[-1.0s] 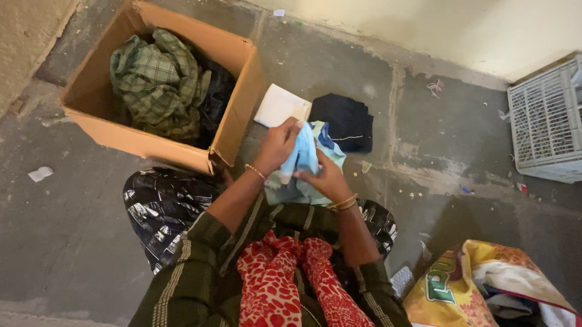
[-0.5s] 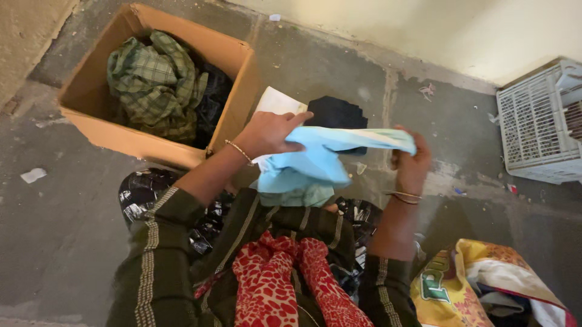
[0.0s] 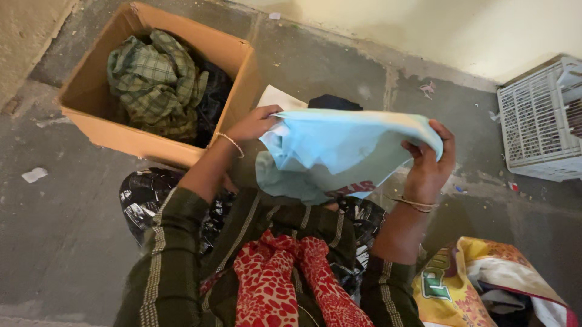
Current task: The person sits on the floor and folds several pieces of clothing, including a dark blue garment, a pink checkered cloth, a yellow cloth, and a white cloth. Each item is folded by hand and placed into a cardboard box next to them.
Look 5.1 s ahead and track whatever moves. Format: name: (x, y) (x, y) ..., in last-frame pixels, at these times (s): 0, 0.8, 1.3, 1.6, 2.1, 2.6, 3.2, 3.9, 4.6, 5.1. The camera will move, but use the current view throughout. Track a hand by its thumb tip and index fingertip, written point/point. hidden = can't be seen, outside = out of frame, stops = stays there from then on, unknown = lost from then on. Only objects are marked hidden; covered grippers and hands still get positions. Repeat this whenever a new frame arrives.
light blue printed T-shirt: (335, 151) (306, 168) (306, 166) (311, 154) (311, 154) (305, 158) (309, 165) (310, 164) (374, 91) (316, 96)
left hand: (283, 120)/(286, 117) (270, 183)/(268, 178) (266, 176)/(263, 175) (275, 116)/(270, 123) (286, 127)/(282, 114) (275, 133)/(278, 126) (270, 139)/(272, 135) (285, 129)/(283, 126) (309, 2)/outside unknown
right hand: (430, 140)/(435, 128) (336, 160)/(331, 159) (337, 173)/(338, 169) (382, 141)/(383, 142) (360, 156)/(367, 149) (357, 167)/(360, 163) (377, 157)/(379, 159) (374, 151)/(377, 156) (538, 78)/(534, 83) (425, 134)/(413, 138)

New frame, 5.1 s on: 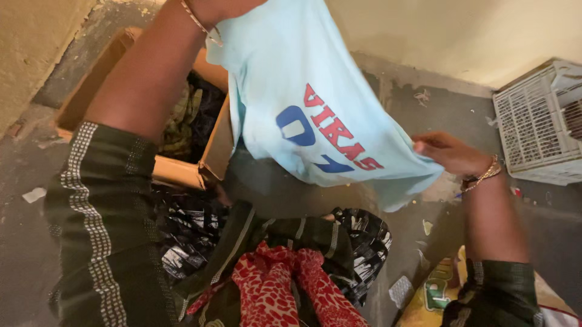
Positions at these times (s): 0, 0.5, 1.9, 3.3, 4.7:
light blue printed T-shirt: (309, 114) (302, 125) (336, 114) (302, 165) (294, 133)
right hand: (417, 147)/(406, 151) (419, 148)/(408, 161) (493, 94)/(482, 114) (342, 134)/(336, 132) (330, 157)/(331, 144)

